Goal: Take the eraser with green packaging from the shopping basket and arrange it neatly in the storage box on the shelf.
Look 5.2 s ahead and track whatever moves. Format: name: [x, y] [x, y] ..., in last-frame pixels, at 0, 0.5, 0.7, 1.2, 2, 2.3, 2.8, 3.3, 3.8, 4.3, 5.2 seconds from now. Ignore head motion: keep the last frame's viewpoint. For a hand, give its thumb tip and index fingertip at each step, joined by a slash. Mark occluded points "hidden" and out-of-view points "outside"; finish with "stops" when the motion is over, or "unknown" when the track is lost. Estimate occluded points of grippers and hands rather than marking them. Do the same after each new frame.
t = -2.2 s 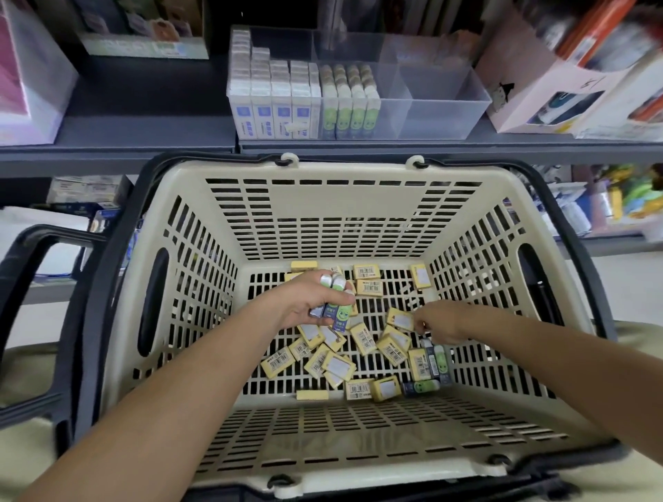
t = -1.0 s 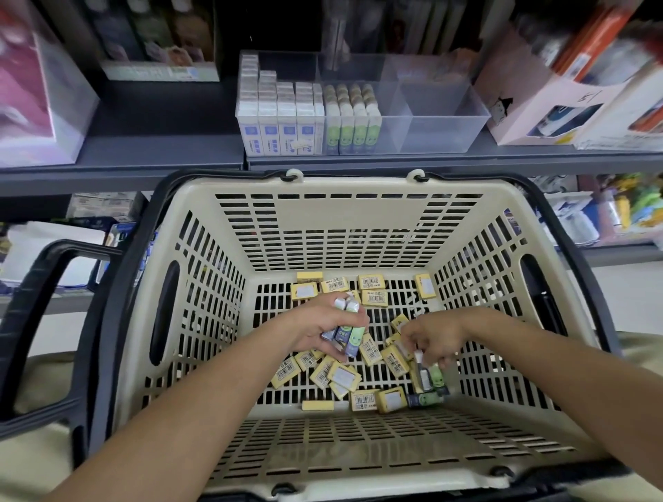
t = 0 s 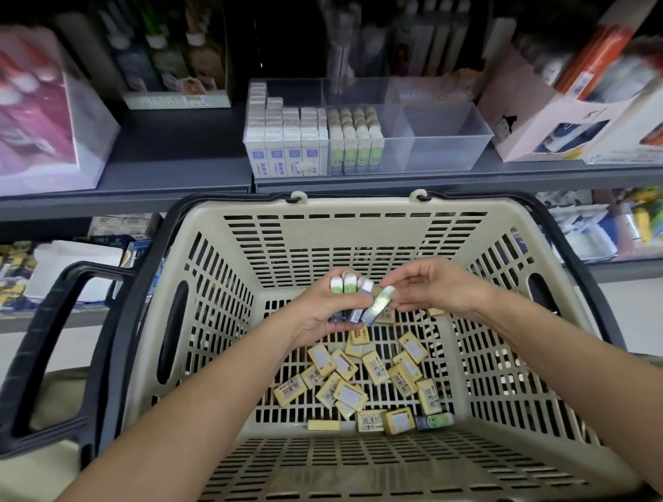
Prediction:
green eraser: [378, 305] [401, 174] [414, 107] [388, 145] stops
green eraser: [362, 297] [352, 163] [336, 135] [337, 139] [375, 150] [409, 78] [390, 125] stops
green eraser: [350, 288] [333, 154] [318, 143] [321, 146] [360, 139] [338, 149] [341, 151] [342, 152] [367, 152] [394, 108] [387, 124]
green eraser: [344, 296] [326, 149] [311, 135] [313, 139] [346, 139] [323, 136] [327, 138] [327, 137] [354, 135] [343, 136] [345, 139]
green eraser: [337, 290] [316, 157] [301, 144] [304, 149] [330, 146] [309, 144] [313, 146] [313, 146] [337, 141] [327, 143] [328, 147]
left hand: [374, 300]/[366, 278] [361, 169]/[349, 140] [343, 147]/[327, 125] [344, 151]/[328, 128] [367, 142]/[359, 128] [341, 138]/[335, 127] [343, 140]/[337, 129] [343, 139]/[338, 130] [372, 144]/[368, 131] [358, 142]/[355, 130] [356, 149]/[354, 140]
right hand: [392, 296]/[381, 287] [413, 164]/[410, 156] [423, 90]/[426, 91] [390, 129]/[386, 135] [382, 130]/[381, 131] [417, 82]/[413, 71] [389, 117]/[390, 116] [394, 126]/[383, 134] [362, 128]/[363, 132] [395, 92]/[407, 88] [392, 119]/[381, 115]

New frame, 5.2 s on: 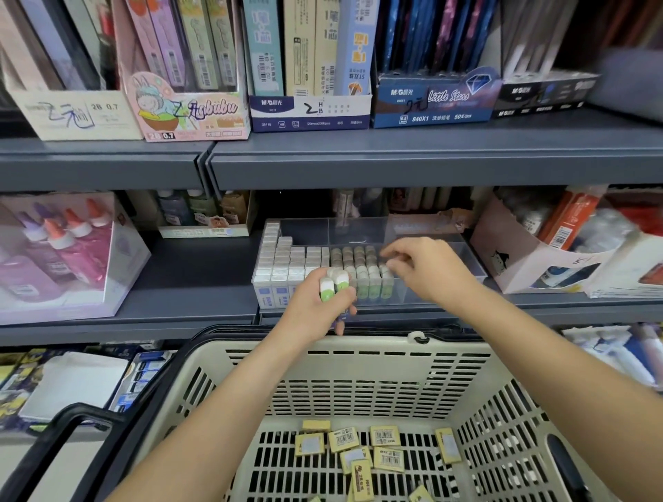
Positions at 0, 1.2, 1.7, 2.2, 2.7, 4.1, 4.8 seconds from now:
green eraser: hidden hidden [391, 488] [403, 367] [387, 247] [391, 231] [385, 253]
green eraser: [343, 284] [363, 473] [364, 467] [371, 347] [353, 285] [343, 282] [344, 282]
green eraser: [327, 290] [346, 468] [344, 463] [354, 350] [340, 292] [331, 289] [333, 291]
left hand: [354, 292]/[351, 284] [377, 479]/[367, 470] [382, 499]/[371, 467] [383, 356]/[376, 340] [362, 289]/[357, 283] [351, 281]/[356, 277] [354, 281]/[357, 278]
right hand: [387, 263]/[378, 257] outside outside/[376, 482] [406, 338]/[409, 337] [391, 235]/[390, 234] [398, 219]/[394, 214] [393, 245]/[385, 246]

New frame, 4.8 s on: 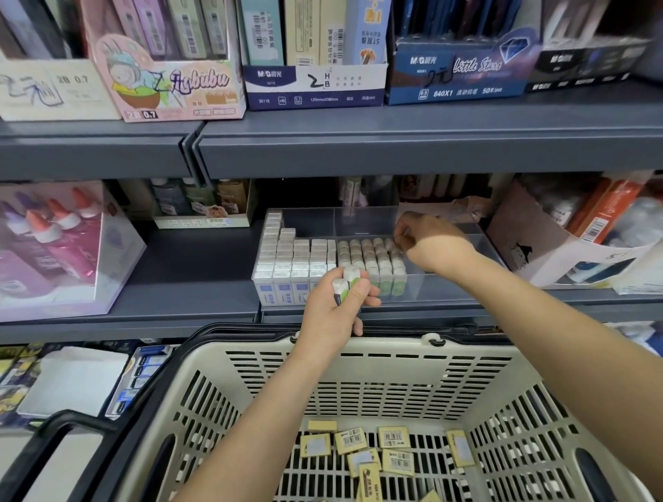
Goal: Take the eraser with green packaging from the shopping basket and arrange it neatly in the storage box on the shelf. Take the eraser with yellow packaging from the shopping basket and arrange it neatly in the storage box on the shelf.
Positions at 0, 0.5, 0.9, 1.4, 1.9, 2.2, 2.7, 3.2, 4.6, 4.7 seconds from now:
green eraser: [353, 279] [368, 277] [425, 250] [416, 262] [414, 275] [413, 282] stops
green eraser: [341, 290] [349, 293] [347, 284] [366, 285] [376, 296] [413, 243] [417, 246] [414, 250] [411, 264] [411, 264]
left hand: [364, 278]/[368, 275] [373, 285]/[380, 279] [367, 280]/[370, 285] [366, 287]/[373, 280] [387, 308]/[380, 288] [387, 305]/[385, 295] [380, 297]/[385, 297] [378, 297]/[385, 298] [359, 370]/[369, 369] [351, 408]/[358, 409]
right hand: [404, 237]/[396, 238] [369, 272]/[368, 273] [429, 234]/[429, 233] [411, 250]/[412, 250] [375, 279]/[386, 289] [422, 221]/[427, 229] [414, 225]/[416, 223] [410, 225]/[413, 221] [416, 374]/[414, 375] [389, 429]/[394, 428]

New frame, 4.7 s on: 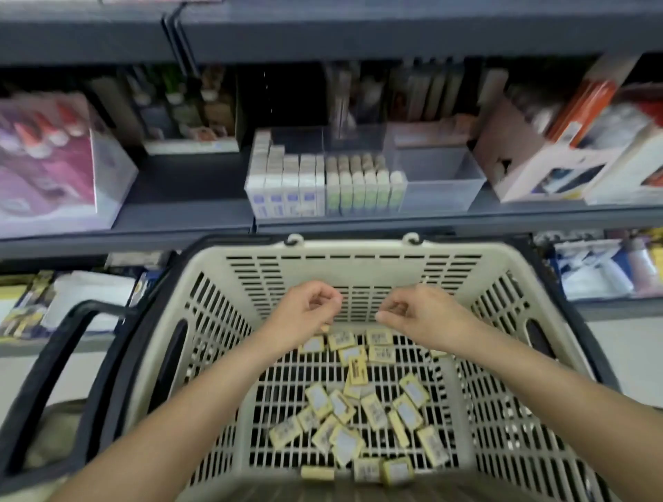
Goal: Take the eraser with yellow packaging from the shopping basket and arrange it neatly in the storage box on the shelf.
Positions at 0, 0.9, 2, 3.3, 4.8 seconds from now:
yellow eraser: [374, 411] [366, 419] hidden hidden [413, 194]
yellow eraser: [357, 371] [357, 371] [354, 366] [328, 351] [371, 199]
yellow eraser: hidden hidden hidden [314, 360] [354, 191]
yellow eraser: [318, 400] [325, 376] [305, 360] [309, 365] [353, 188]
left hand: [340, 299]/[345, 299] [329, 371]/[328, 356] [322, 336]/[328, 340] [334, 349]/[332, 340] [375, 187]/[367, 181]
right hand: [371, 313]/[376, 315] [362, 421]/[377, 414] [356, 379]/[356, 345] [380, 363]/[380, 339] [416, 174]/[410, 181]

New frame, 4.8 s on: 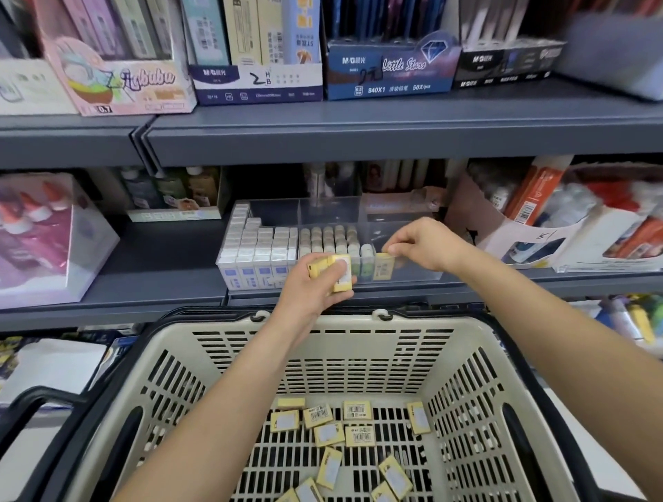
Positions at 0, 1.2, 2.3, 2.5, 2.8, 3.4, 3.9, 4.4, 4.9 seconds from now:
yellow eraser: [341, 273] [392, 230] hidden hidden hidden [383, 255] stops
yellow eraser: [323, 266] [330, 270] [363, 270] [373, 262] [390, 240] [383, 251] stops
yellow eraser: [316, 270] [327, 277] [326, 272] [329, 271] [339, 275] [346, 270] [358, 267] [387, 238] [382, 247]
left hand: [343, 263]/[337, 256] [347, 276]/[353, 265] [348, 266]/[359, 268] [345, 265]/[352, 264] [351, 273]/[352, 268] [354, 280]/[355, 261] [352, 283]/[357, 273] [338, 314]/[343, 304] [325, 323]/[335, 311]
right hand: [386, 247]/[380, 253] [405, 223]/[398, 216] [376, 277]/[360, 253] [385, 250]/[379, 242] [393, 234]/[394, 225] [376, 229]/[374, 232] [370, 249]/[364, 247] [393, 228]/[387, 224] [394, 236]/[385, 232]

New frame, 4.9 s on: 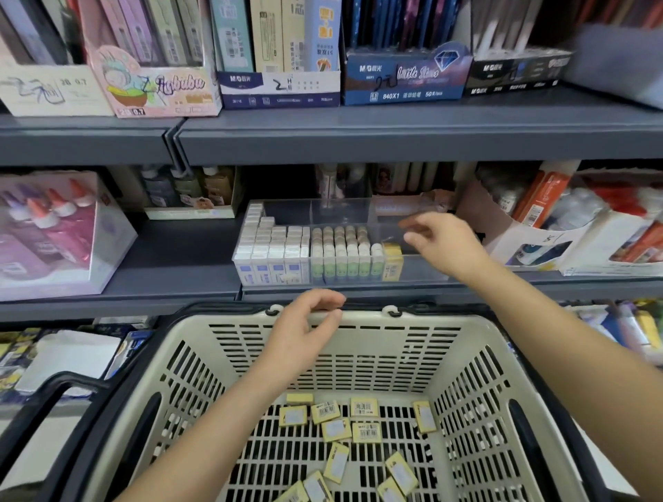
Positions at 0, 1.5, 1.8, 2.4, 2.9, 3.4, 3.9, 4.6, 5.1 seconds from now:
yellow eraser: [299, 397] hidden hidden [302, 408] [303, 408] [286, 399] [300, 405] [303, 391] [314, 287]
yellow eraser: [293, 415] [322, 436] [305, 428] [297, 433] [301, 435] [285, 424] [294, 433] [298, 418] [320, 317]
yellow eraser: [325, 411] [331, 418] [318, 414] [305, 423] [311, 420] [298, 411] [309, 418] [313, 405] [333, 297]
yellow eraser: [336, 429] [336, 429] [336, 429] [336, 429] [339, 436] [342, 442] [321, 430] [326, 411] [352, 303]
yellow eraser: [367, 432] [367, 432] [367, 432] [355, 429] [351, 465] [351, 465] [351, 465] [347, 442] [366, 323]
left hand: [337, 318]/[347, 306] [335, 423]/[344, 419] [321, 416]/[325, 408] [320, 420]/[316, 408] [327, 420]/[322, 405] [308, 412]/[305, 396] [328, 418]/[328, 406] [332, 400]/[329, 382] [355, 302]/[346, 276]
right hand: [405, 236]/[396, 232] [333, 431]/[330, 406] [336, 423]/[329, 397] [351, 431]/[361, 434] [331, 416]/[317, 414] [345, 438]/[346, 425] [325, 417]/[327, 403] [359, 444]/[357, 420] [377, 316]/[373, 308]

